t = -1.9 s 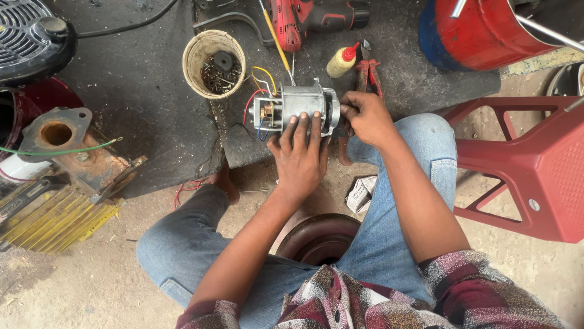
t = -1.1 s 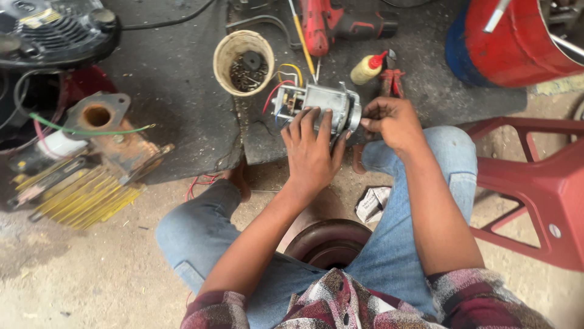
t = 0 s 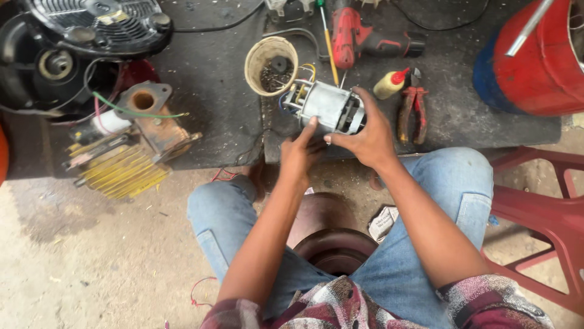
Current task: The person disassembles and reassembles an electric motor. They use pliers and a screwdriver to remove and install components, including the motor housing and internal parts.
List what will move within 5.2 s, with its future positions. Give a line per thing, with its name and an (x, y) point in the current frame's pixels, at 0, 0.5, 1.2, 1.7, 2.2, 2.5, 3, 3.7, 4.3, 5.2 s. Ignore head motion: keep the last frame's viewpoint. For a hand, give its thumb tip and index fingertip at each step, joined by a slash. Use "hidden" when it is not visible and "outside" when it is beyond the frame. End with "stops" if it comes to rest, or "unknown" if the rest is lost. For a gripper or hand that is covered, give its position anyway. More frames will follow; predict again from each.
electric motor core with shaft and wires: (312, 102) (276, 110) (308, 126) (316, 129) (333, 142) (331, 143) (327, 144) (322, 143) (317, 141) (318, 131)
cylindrical metal motor housing: (338, 110) (305, 121) (311, 141) (316, 143) (332, 154) (330, 155) (324, 155) (319, 155) (315, 155) (313, 148)
red-handled cutting pliers: (413, 103) (413, 103) (417, 115) (362, 156) (372, 163) (364, 162) (387, 150) (384, 134) (431, 129) (377, 126)
left hand: (313, 122)/(318, 128) (293, 125)/(268, 103) (332, 156)/(287, 110) (337, 159)/(294, 110) (348, 170)/(314, 117) (347, 167)/(313, 119) (341, 170)/(307, 116) (335, 171)/(302, 116) (331, 167)/(297, 114) (324, 169)/(295, 112)
right hand: (328, 140)/(356, 90) (329, 158)/(346, 112) (415, 137)/(418, 118) (373, 179)/(363, 160) (390, 176)/(378, 171) (381, 172)/(373, 180) (387, 178)/(376, 178) (403, 159)/(390, 167) (417, 181)/(401, 171) (376, 159)/(398, 124)

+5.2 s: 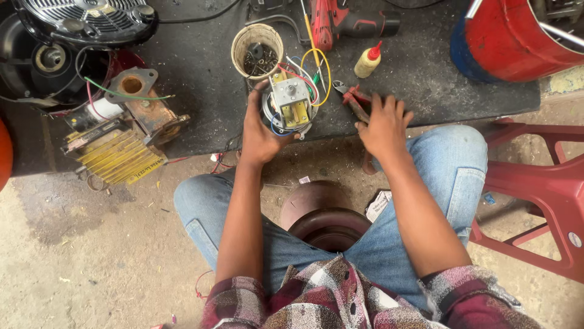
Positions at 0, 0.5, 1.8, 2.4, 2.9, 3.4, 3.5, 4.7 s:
electric motor core with shaft and wires: (291, 98) (294, 93) (291, 94) (214, 52) (196, 56) (190, 59) (187, 58) (183, 57)
cylindrical metal motor housing: (288, 114) (296, 111) (291, 109) (277, 98) (286, 72) (271, 40) stops
cream plastic cup of screws: (256, 52) (256, 52) (256, 52) (256, 52) (256, 52) (256, 52) (256, 52) (245, 83)
left hand: (301, 134)/(268, 81) (285, 120)/(262, 81) (287, 93)/(275, 56) (189, 68)/(193, 42) (170, 68)/(179, 40) (168, 68)/(171, 44) (164, 67)/(168, 43) (162, 69)/(171, 40)
right hand: (354, 128)/(371, 92) (288, 137)/(312, 91) (278, 136)/(297, 87) (274, 129)/(295, 78) (278, 100)/(305, 59) (264, 72)/(293, 31) (265, 73)/(294, 33) (236, 87)/(226, 78)

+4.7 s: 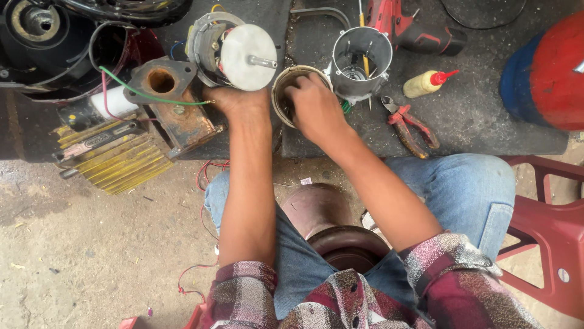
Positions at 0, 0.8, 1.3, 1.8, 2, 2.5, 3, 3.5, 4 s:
electric motor core with shaft and wires: (232, 53) (229, 56) (230, 55) (230, 54) (231, 53) (231, 53) (234, 54) (239, 54) (243, 56)
left hand: (202, 64)/(221, 29) (197, 72)/(214, 34) (195, 83)/(212, 43) (196, 74)/(216, 40) (194, 70)/(213, 38) (194, 78)/(214, 43) (194, 68)/(214, 34) (200, 75)/(221, 43) (198, 64)/(222, 34)
right hand: (299, 104)/(287, 92) (305, 113)/(299, 107) (322, 111)/(325, 103) (331, 120)/(326, 106) (317, 121)/(314, 112) (330, 107)/(325, 97) (305, 96)/(303, 94) (307, 76)/(312, 68) (289, 76)/(287, 56)

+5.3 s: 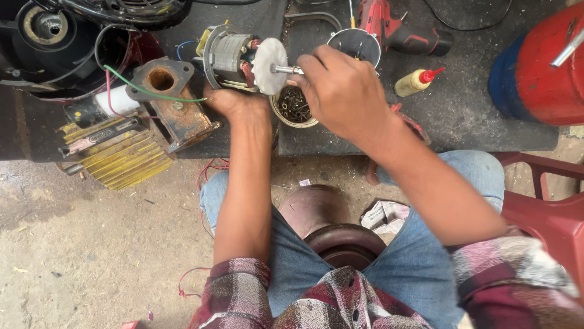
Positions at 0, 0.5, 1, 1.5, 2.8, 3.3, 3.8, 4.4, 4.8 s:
electric motor core with shaft and wires: (243, 62) (252, 62) (271, 61) (272, 61) (272, 67) (275, 71) (277, 75) (282, 75) (275, 65)
left hand: (209, 64)/(223, 39) (220, 69)/(232, 47) (237, 57)/(258, 34) (239, 53)/(264, 33) (233, 61)/(247, 42) (231, 66)/(251, 41) (235, 69)/(250, 44) (243, 65)/(254, 46) (239, 57)/(255, 35)
right hand: (297, 82)/(304, 68) (307, 91)/(318, 89) (313, 106)/(331, 94) (321, 105)/(333, 108) (330, 120)/(329, 117) (324, 130)/(340, 113) (325, 120)/(327, 125) (336, 111)/(332, 142) (325, 118)/(337, 110)

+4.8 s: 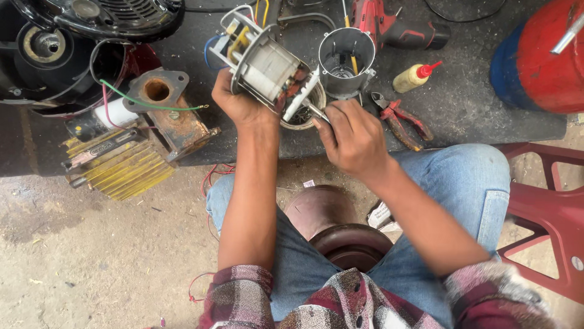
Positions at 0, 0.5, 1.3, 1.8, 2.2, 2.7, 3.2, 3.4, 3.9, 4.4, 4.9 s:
electric motor core with shaft and wires: (267, 69) (285, 70) (242, 57) (233, 59) stops
left hand: (231, 64)/(246, 41) (249, 63)/(262, 43) (211, 65)/(223, 41) (205, 68)/(216, 37) (201, 68)/(212, 37) (202, 70)/(211, 40) (200, 68)/(210, 39) (201, 70)/(212, 42) (199, 66)/(211, 38) (206, 69)/(217, 44) (203, 69)/(212, 43)
right hand: (318, 120)/(329, 111) (327, 108)/(323, 123) (301, 107)/(288, 91) (291, 97)/(281, 87) (290, 93)/(293, 82) (300, 99)/(289, 88) (287, 94)/(279, 94) (287, 92)/(279, 90) (302, 93)/(306, 86) (327, 105)/(323, 89) (320, 106)/(318, 97)

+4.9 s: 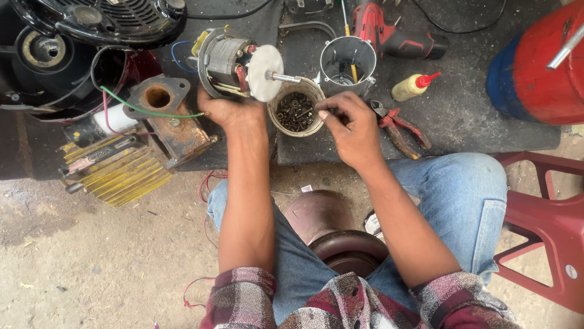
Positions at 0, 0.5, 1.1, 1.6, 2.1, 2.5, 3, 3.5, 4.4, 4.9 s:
left hand: (204, 77)/(214, 51) (203, 78)/(213, 53) (201, 73)/(211, 47) (202, 74)/(214, 48) (203, 71)/(213, 42) (204, 71)/(215, 43) (208, 70)/(218, 42) (208, 68)/(216, 43) (213, 68)/(225, 42) (211, 66)/(228, 43)
right hand: (321, 116)/(319, 107) (315, 120)/(308, 108) (303, 119)/(298, 115) (307, 117)/(303, 114) (300, 113)/(299, 112) (299, 112)/(299, 113) (296, 112)/(297, 114) (297, 108)/(297, 109) (308, 91)/(311, 69) (313, 90)/(305, 76)

